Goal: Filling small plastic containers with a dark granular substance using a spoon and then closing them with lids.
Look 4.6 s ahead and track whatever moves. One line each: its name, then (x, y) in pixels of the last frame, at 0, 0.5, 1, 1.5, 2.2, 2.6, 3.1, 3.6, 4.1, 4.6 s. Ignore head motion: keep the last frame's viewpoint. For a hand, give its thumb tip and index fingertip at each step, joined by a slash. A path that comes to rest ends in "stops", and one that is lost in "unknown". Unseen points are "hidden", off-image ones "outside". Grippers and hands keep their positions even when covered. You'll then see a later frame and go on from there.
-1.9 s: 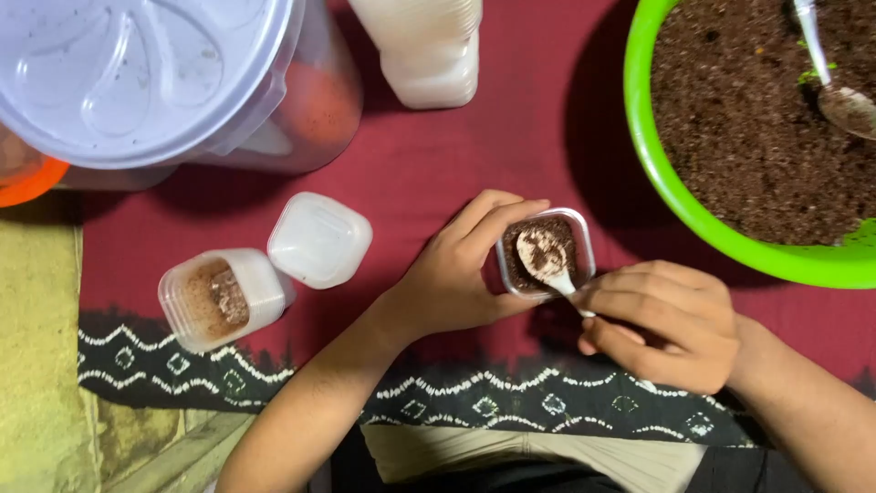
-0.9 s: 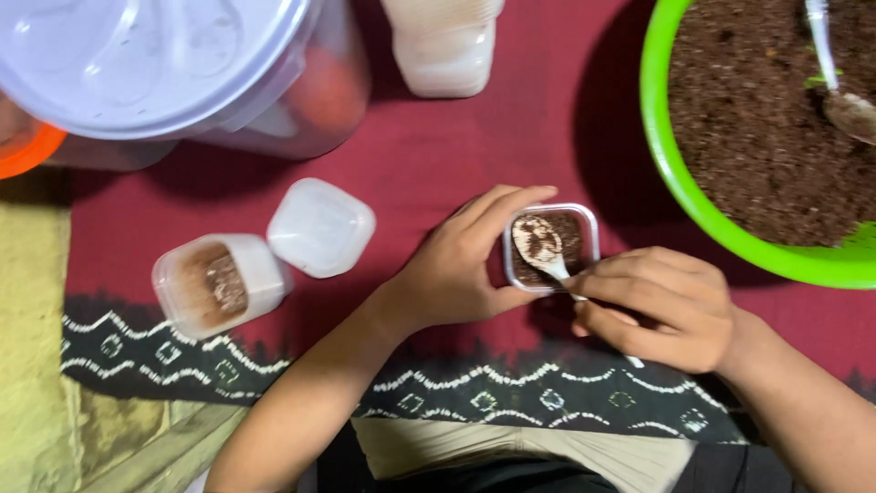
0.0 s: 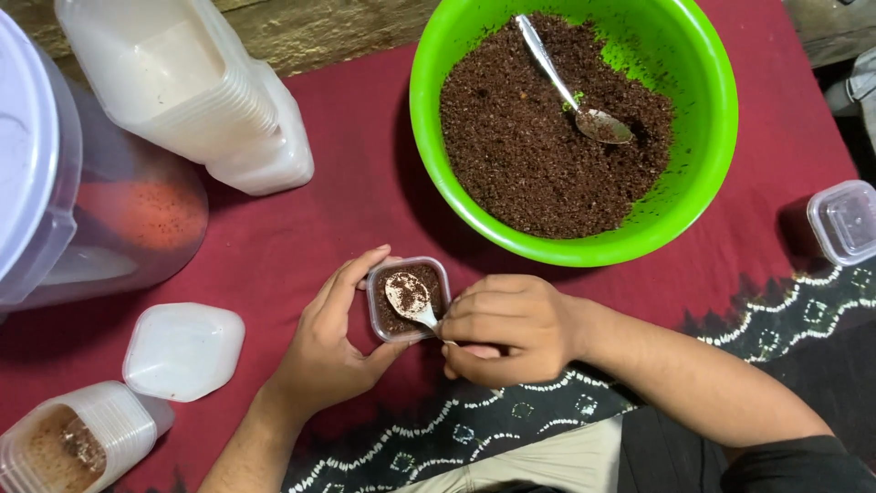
small clear square container of dark granules: (408, 299) (407, 301) (396, 304) (386, 307) (401, 302) (394, 301) stops
white plastic spoon: (434, 325) (422, 329) (419, 339) (419, 339) (415, 328) (419, 329) (413, 330) (417, 337) stops
left hand: (417, 335)/(384, 251) (417, 335)/(370, 241) (411, 345)/(342, 234) (388, 348)/(359, 248) (428, 348)/(365, 233) (421, 344)/(353, 238) (413, 334)/(352, 240) stops
right hand: (434, 364)/(459, 351) (431, 368)/(446, 357) (434, 370)/(446, 361) (431, 369)/(439, 359) (427, 359)/(440, 352) (428, 365)/(444, 356) (428, 355)/(435, 343) (431, 367)/(447, 356) (430, 374)/(445, 361) (435, 383)/(443, 361)

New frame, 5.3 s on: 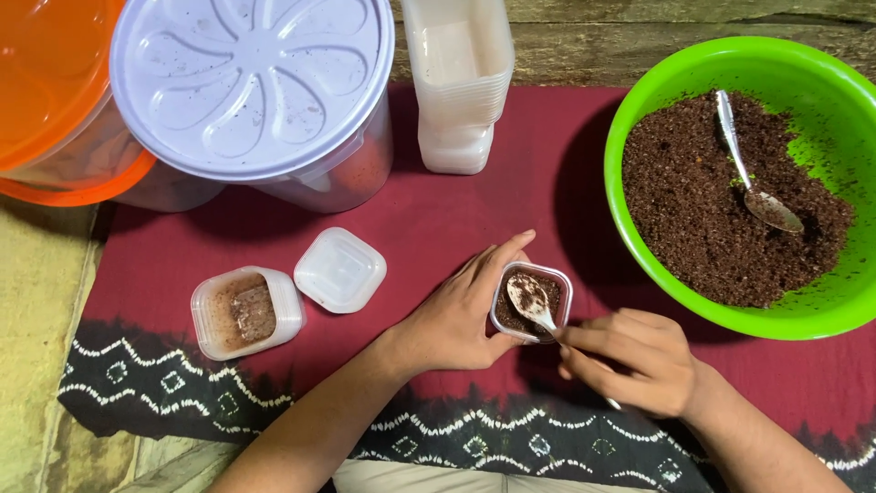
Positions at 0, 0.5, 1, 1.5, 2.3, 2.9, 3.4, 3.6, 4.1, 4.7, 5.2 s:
small clear square container of dark granules: (531, 301) (528, 302) (531, 299) (526, 300) (526, 301) (532, 300) (536, 304) (531, 301) (567, 296) (626, 271) (609, 272)
white plastic spoon: (553, 330) (551, 337) (544, 335) (542, 337) (550, 335) (561, 333) (582, 332) (587, 327) (767, 322) outside (875, 230)
left hand: (524, 336)/(528, 235) (533, 344)/(525, 234) (532, 345)/(527, 236) (525, 348)/(520, 237) (536, 348)/(525, 230) (537, 351)/(526, 232) (542, 362)/(539, 240) (541, 344)/(527, 235) (590, 330)/(542, 223) (649, 308)/(592, 200) (641, 317)/(587, 217)
right hand: (557, 363)/(573, 357) (559, 368)/(573, 367) (550, 372)/(561, 363) (555, 372)/(557, 363) (559, 364)/(567, 361) (568, 370)/(577, 364) (592, 360)/(580, 351) (582, 353)/(591, 331) (800, 388)/(767, 348) outside outside

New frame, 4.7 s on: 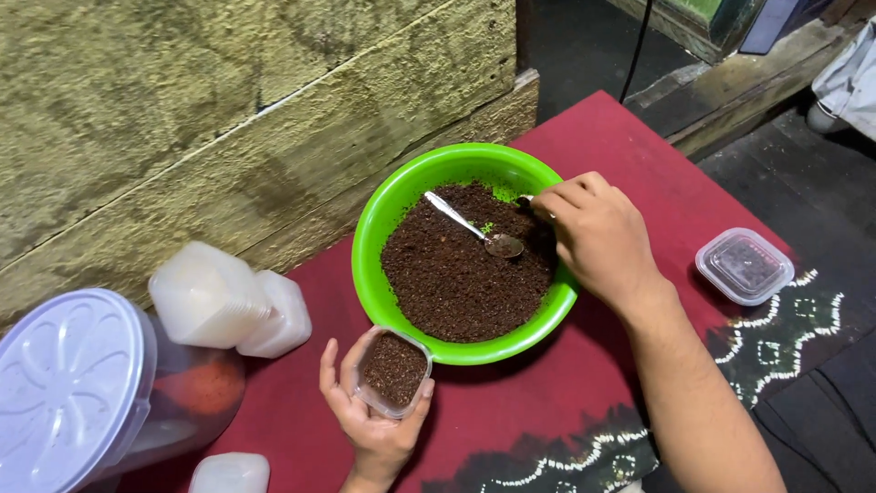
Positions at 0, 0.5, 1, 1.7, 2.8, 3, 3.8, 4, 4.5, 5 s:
small clear square container of dark granules: (391, 373) (392, 375) (393, 377) (405, 363) (436, 298) (436, 298) (434, 297) (435, 301) (363, 418) (337, 451)
white plastic spoon: (537, 204) (540, 237) (518, 260) (500, 264) (529, 222) (524, 234) (457, 309) (459, 320) (423, 429) (332, 462)
left hand: (428, 387)/(334, 342) (432, 395)/(359, 345) (434, 393)/(370, 345) (441, 382)/(378, 335) (467, 314)/(415, 278) (468, 313)/(415, 279) (460, 322)/(408, 275) (458, 330)/(406, 277) (399, 433)/(336, 385) (348, 492)/(317, 417)
right hand: (552, 223)/(537, 203) (540, 236)/(542, 235) (512, 258)/(514, 272) (495, 255)/(497, 260) (536, 208)/(540, 210) (533, 222)/(536, 221) (473, 332)/(472, 324) (476, 340)/(473, 338) (439, 453)/(437, 434) (339, 469)/(335, 462)

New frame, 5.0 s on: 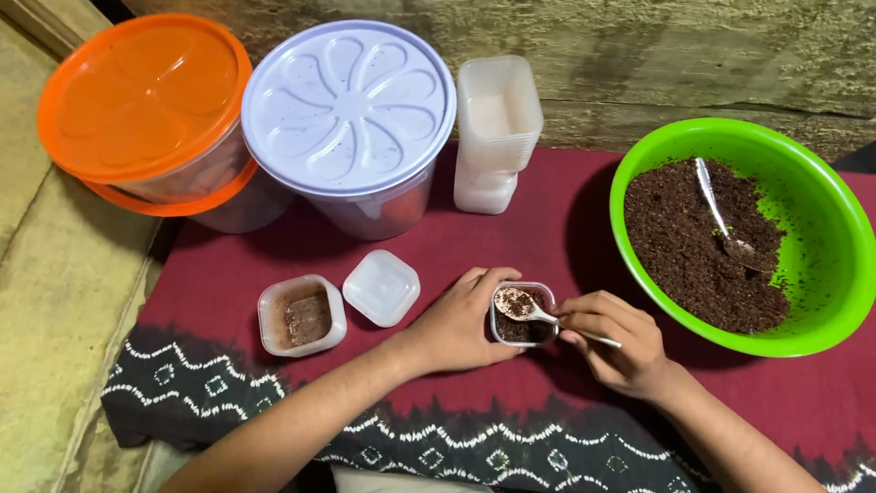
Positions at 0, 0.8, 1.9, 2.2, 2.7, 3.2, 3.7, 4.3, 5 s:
left hand: (515, 352)/(518, 276) (529, 341)/(524, 277) (527, 344)/(526, 275) (525, 342)/(525, 275) (525, 344)/(525, 275) (524, 344)/(525, 275) (528, 345)/(526, 274) (535, 352)/(520, 283) (543, 357)/(520, 289)
right hand: (559, 330)/(554, 322) (554, 348)/(565, 334) (556, 357)/(562, 339) (551, 359)/(556, 345) (560, 359)/(564, 340) (559, 360)/(565, 346) (558, 355)/(564, 338) (550, 354)/(559, 338) (554, 360)/(562, 346)

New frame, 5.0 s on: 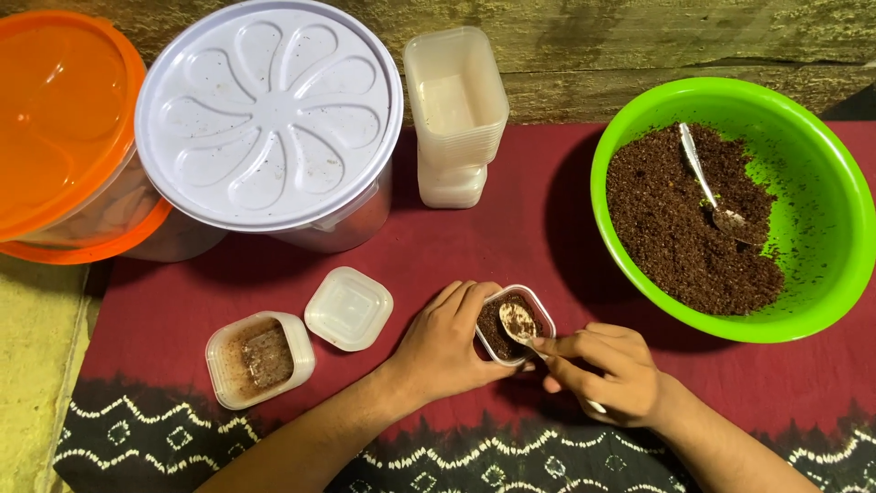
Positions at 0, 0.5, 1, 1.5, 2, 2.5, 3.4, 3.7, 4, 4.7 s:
small clear square container of dark granules: (515, 326) (513, 324) (514, 325) (514, 327) (515, 333) (516, 338) (517, 338) (517, 341) (512, 344) (494, 336)
white plastic spoon: (542, 352) (538, 346) (543, 346) (541, 347) (539, 352) (539, 356) (545, 376) (548, 370) (533, 369) hidden
left hand: (530, 369)/(500, 299) (519, 363)/(500, 295) (524, 363)/(502, 295) (518, 357)/(498, 293) (515, 365)/(508, 302) (513, 370)/(511, 304) (516, 379)/(519, 300) (507, 372)/(522, 289) (513, 395)/(515, 286) (485, 384)/(502, 281)
right hand: (542, 380)/(550, 363) (538, 368)/(551, 360) (539, 364)/(553, 355) (535, 368)/(546, 355) (544, 378)/(548, 362) (548, 384)/(546, 365) (556, 408)/(558, 387) (552, 399)/(552, 378) (534, 397)/(539, 383) unknown

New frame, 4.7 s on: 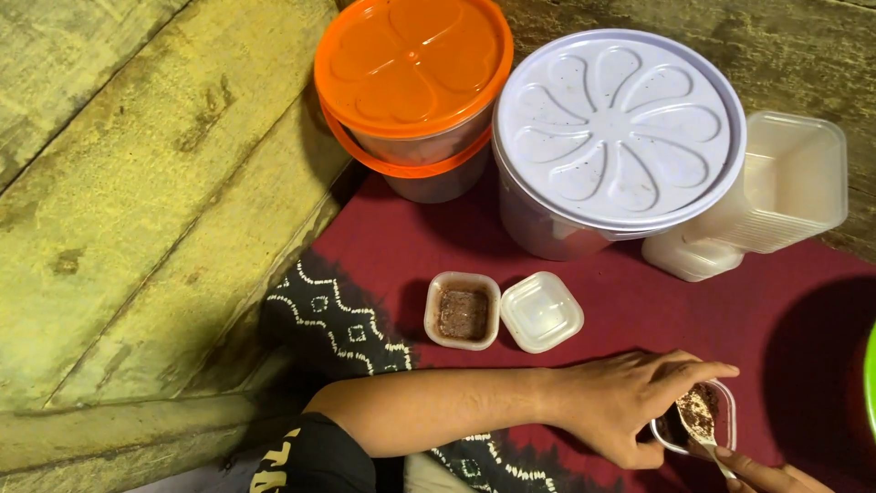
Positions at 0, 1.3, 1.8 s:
small clear square container of dark granules: (693, 416) (717, 424) (704, 419)
white plastic spoon: hidden (734, 464) (713, 446)
left hand: (655, 454)/(733, 370) (716, 475)/(753, 359) (691, 459)/(735, 352)

